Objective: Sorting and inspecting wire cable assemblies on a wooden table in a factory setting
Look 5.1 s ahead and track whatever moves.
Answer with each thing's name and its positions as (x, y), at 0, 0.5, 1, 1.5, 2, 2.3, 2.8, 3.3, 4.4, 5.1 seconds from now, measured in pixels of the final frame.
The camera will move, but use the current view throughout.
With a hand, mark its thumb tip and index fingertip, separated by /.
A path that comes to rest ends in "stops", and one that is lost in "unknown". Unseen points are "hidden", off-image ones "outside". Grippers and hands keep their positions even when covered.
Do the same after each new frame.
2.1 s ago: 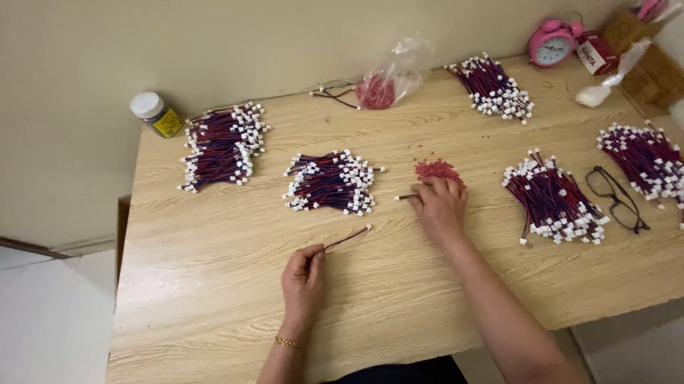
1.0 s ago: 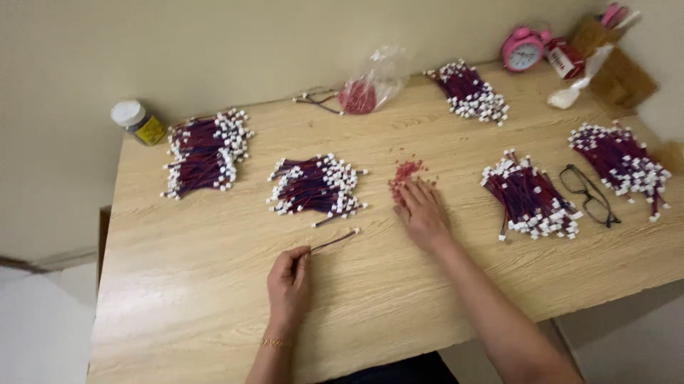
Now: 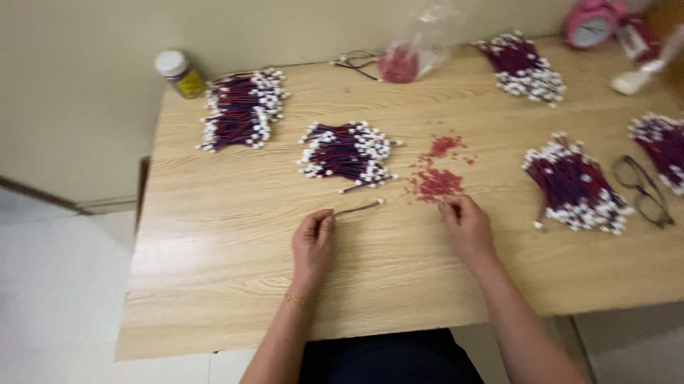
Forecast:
red and blue wire with white connectors: (355, 209) (373, 196) (379, 205) (384, 211) (373, 212) (373, 213) (377, 216) (382, 212) (381, 236) (418, 228)
left hand: (327, 218)/(329, 212) (342, 215)/(344, 207) (345, 220)/(347, 211) (349, 225)/(351, 215) (342, 225)/(343, 216) (341, 227)/(343, 219) (345, 227)/(335, 213) (349, 225)/(338, 210) (352, 242)/(346, 216) (338, 232)/(338, 227)
right hand: (443, 203)/(447, 203) (369, 206)/(370, 209) (364, 209)/(365, 216) (368, 211)/(369, 218) (360, 212)/(364, 215) (355, 225)/(353, 219) (356, 227)/(352, 220) (359, 225)/(355, 217) (362, 244)/(358, 240) (408, 210)/(409, 202)

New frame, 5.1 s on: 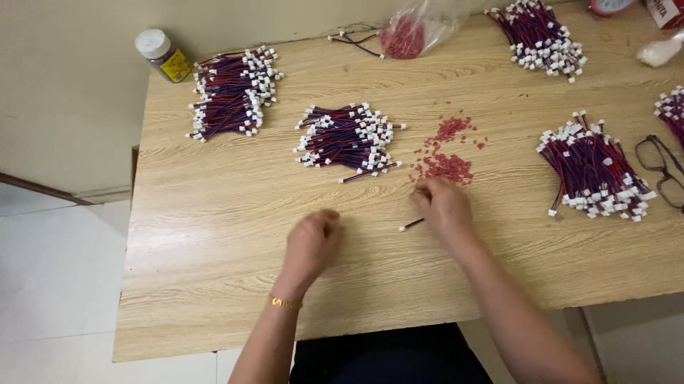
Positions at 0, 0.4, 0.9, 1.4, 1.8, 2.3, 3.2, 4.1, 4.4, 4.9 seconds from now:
red and blue wire with white connectors: (370, 172) (368, 172) (367, 192) (369, 197) (388, 209) (385, 225) (392, 214) (390, 226) (391, 226) (379, 224)
left hand: (340, 226)/(340, 220) (348, 187)/(343, 182) (341, 214)/(343, 212) (341, 219)/(341, 216) (343, 223)/(347, 217) (341, 223)/(346, 218) (350, 222)/(343, 211) (359, 227)/(354, 209) (357, 228)/(349, 205) (357, 228)/(353, 214)
right hand: (414, 201)/(415, 191) (410, 194)/(411, 189) (450, 210)/(453, 211) (376, 229)/(380, 222) (361, 228)/(359, 216) (365, 227)/(360, 221) (367, 226)/(362, 217) (362, 235)/(362, 226) (367, 234)/(363, 227) (390, 217)/(382, 211)

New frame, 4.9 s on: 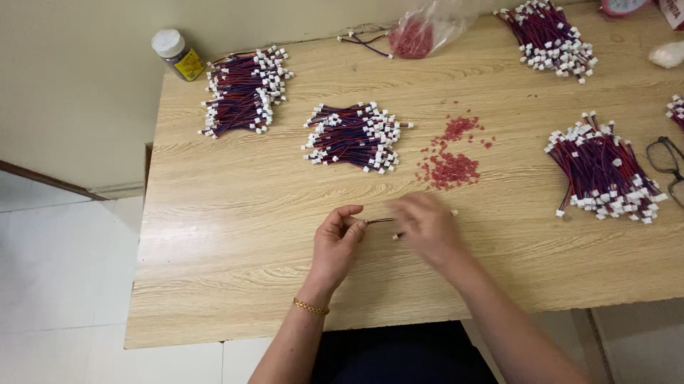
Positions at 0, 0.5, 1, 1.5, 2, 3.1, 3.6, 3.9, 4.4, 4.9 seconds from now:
red and blue wire with white connectors: (425, 223) (379, 244) stops
red and blue wire with white connectors: (385, 220) (375, 216) (368, 229) stops
red and blue wire with white connectors: hidden hidden hidden hidden hidden (339, 144) (394, 182) (401, 197) (401, 216) (395, 224)
left hand: (363, 223)/(359, 209) (352, 230)/(355, 225) (346, 165)/(334, 151) (318, 149)/(307, 136) (322, 157)/(312, 147) (309, 150)/(312, 145) (358, 203)/(356, 190) (365, 211)/(355, 193) (372, 225)/(365, 199) (362, 228)/(355, 196)
right hand: (395, 212)/(388, 206) (408, 236)/(395, 223) (429, 196)/(431, 184) (426, 186)/(430, 182) (429, 184)/(435, 183) (422, 190)/(420, 182) (387, 206)/(382, 195) (374, 219)/(372, 210) (375, 226)/(377, 214) (371, 230)/(368, 226)

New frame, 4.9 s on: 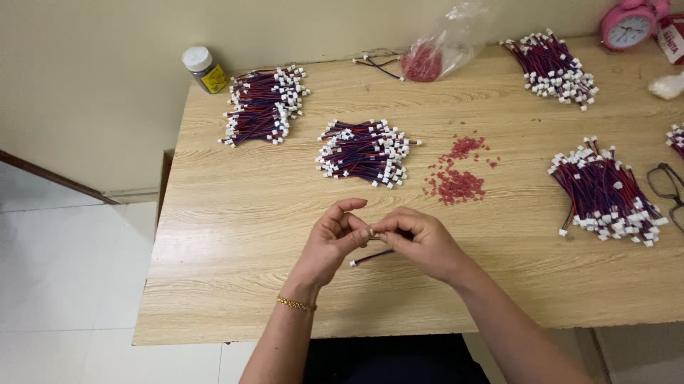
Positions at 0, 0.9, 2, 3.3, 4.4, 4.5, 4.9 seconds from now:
red and blue wire with white connectors: (402, 233) (388, 235) stops
red and blue wire with white connectors: hidden hidden (357, 187) (395, 215) (396, 223) stops
left hand: (370, 234)/(364, 204) (338, 177)/(335, 167) (346, 208)/(342, 201) (359, 215)/(361, 208) (365, 222)/(359, 202) (365, 223)/(358, 202) (373, 229)/(370, 212)
right hand: (379, 237)/(376, 233) (417, 204)/(413, 196) (425, 193)/(428, 188) (373, 214)/(369, 209) (367, 224)/(369, 221) (369, 226)/(369, 221) (376, 232)/(371, 225)

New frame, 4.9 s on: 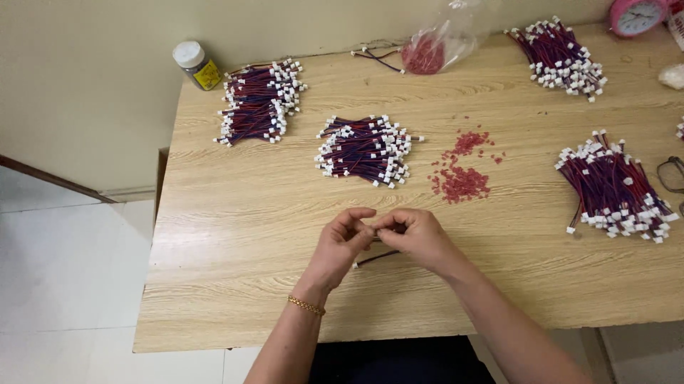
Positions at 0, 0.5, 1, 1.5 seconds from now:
red and blue wire with white connectors: (398, 228) (356, 266) (356, 266) (359, 271)
red and blue wire with white connectors: hidden hidden (361, 175) (393, 236)
left hand: (375, 232)/(372, 213) (335, 163)/(329, 149) (348, 182)/(354, 178) (364, 238)/(373, 234)
right hand: (379, 235)/(373, 227) (426, 202)/(420, 195) (368, 251)/(383, 245) (353, 291)/(346, 288)

